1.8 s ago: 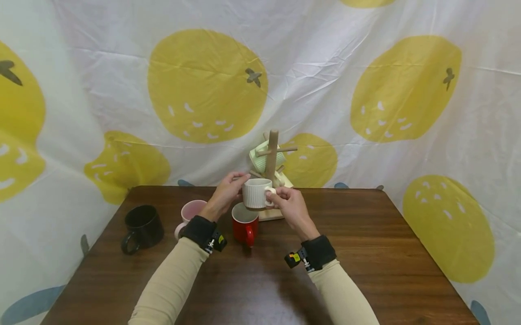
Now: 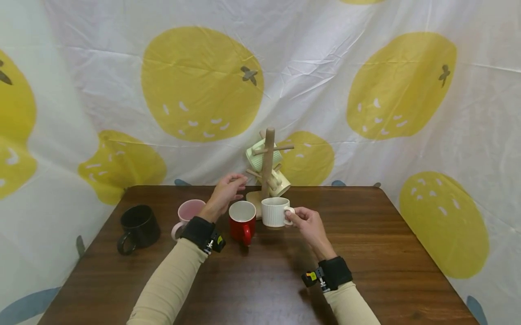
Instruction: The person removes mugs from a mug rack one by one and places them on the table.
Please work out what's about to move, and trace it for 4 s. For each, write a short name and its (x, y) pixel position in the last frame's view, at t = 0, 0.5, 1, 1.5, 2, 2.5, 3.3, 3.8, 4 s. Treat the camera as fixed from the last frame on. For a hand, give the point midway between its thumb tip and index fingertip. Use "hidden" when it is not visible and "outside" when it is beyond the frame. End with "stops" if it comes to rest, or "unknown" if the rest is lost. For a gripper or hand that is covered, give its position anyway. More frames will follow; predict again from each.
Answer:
right hand: (280, 210) (280, 213) (280, 215) (278, 216) (277, 225) (275, 234) stops

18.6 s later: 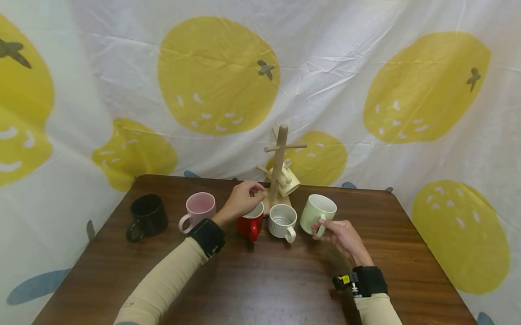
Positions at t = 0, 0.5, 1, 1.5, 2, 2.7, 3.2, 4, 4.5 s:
left hand: (261, 190) (262, 190) (263, 187) (265, 184) (269, 184) (276, 187) (277, 187) (270, 186) (265, 184)
right hand: (309, 220) (309, 222) (308, 229) (308, 232) (312, 231) (320, 228) (323, 227) (325, 219) (319, 215)

